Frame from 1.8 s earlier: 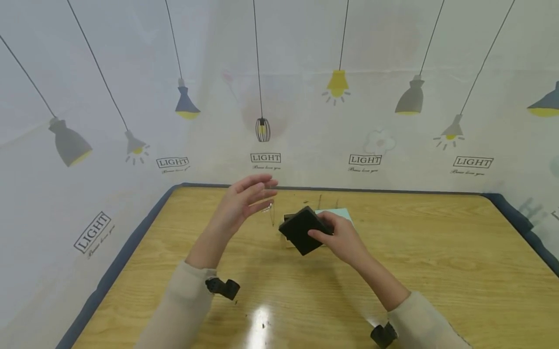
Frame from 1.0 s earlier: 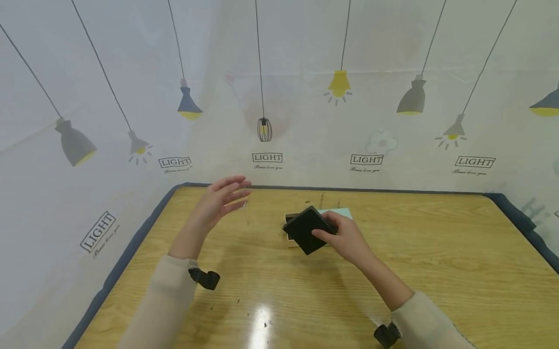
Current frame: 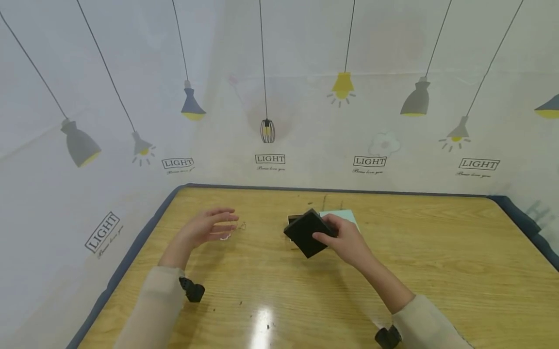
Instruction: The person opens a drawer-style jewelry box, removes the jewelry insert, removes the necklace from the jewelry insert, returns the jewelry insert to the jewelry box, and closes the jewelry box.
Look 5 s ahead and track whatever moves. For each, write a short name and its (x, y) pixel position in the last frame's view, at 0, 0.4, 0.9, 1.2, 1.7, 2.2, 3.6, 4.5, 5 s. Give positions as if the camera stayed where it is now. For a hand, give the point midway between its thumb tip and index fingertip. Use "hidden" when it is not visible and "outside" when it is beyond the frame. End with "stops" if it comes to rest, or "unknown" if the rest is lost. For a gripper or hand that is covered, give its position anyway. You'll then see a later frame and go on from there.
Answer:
black square jewelry insert: (310, 234) (312, 234) (315, 227) (315, 219) (312, 217) (309, 217) (309, 223) (304, 225) (301, 228)
left hand: (235, 211) (236, 220) (230, 222) (226, 225) (240, 221) (281, 218) (303, 220) (296, 221) (296, 222)
right hand: (314, 228) (315, 229) (319, 221) (320, 213) (315, 209) (311, 207) (319, 212) (306, 218) (301, 225)

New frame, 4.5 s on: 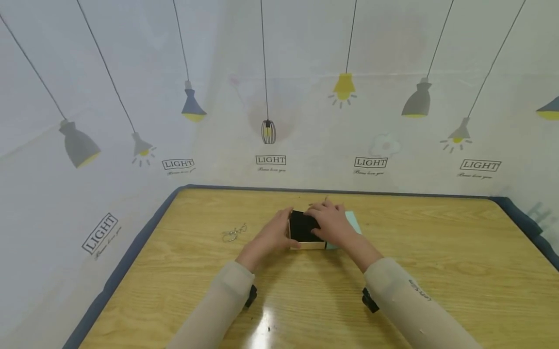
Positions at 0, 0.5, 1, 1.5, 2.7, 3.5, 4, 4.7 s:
cream jewelry box drawer: (307, 238) (307, 238) (307, 238) (307, 238) (312, 232) (313, 232) stops
left hand: (297, 222) (297, 223) (297, 224) (297, 224) (305, 223) (308, 224) stops
right hand: (307, 220) (302, 226) (317, 215) (329, 223) stops

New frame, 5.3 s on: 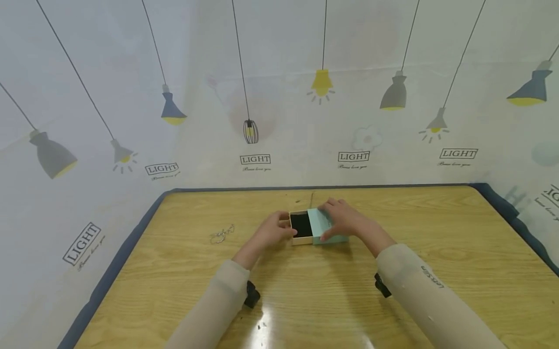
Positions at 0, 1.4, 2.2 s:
left hand: (293, 219) (303, 219) (309, 217)

